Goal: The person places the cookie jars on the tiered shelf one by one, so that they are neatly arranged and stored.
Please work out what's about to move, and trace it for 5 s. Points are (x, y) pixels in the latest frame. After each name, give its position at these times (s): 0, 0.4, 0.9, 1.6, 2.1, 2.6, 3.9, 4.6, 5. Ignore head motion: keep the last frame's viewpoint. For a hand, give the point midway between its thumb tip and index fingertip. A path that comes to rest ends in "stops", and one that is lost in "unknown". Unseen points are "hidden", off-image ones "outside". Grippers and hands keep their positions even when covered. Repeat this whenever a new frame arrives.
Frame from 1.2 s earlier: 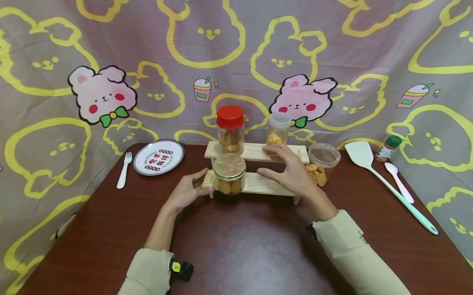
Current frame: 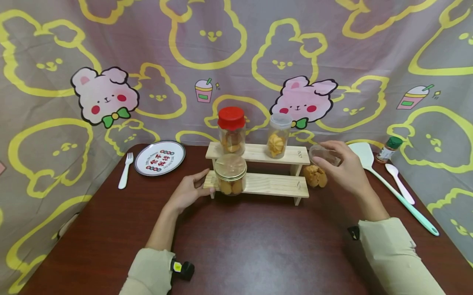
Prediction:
wide clear-lidded cookie jar: (321, 166) (321, 166) (320, 165) (320, 166) (326, 167) (331, 165) (310, 172) (299, 173) (294, 172)
right hand: (317, 152) (325, 152) (326, 152) (323, 155) (331, 154) (337, 150) (315, 159) (304, 163) (297, 162)

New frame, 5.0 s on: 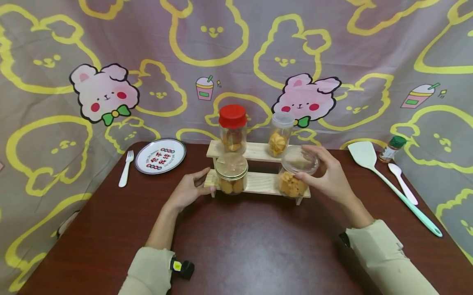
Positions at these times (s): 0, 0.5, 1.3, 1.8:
wide clear-lidded cookie jar: (296, 172) (286, 171) (279, 170) (278, 171)
right hand: (299, 161) (290, 161) (281, 160) (281, 160)

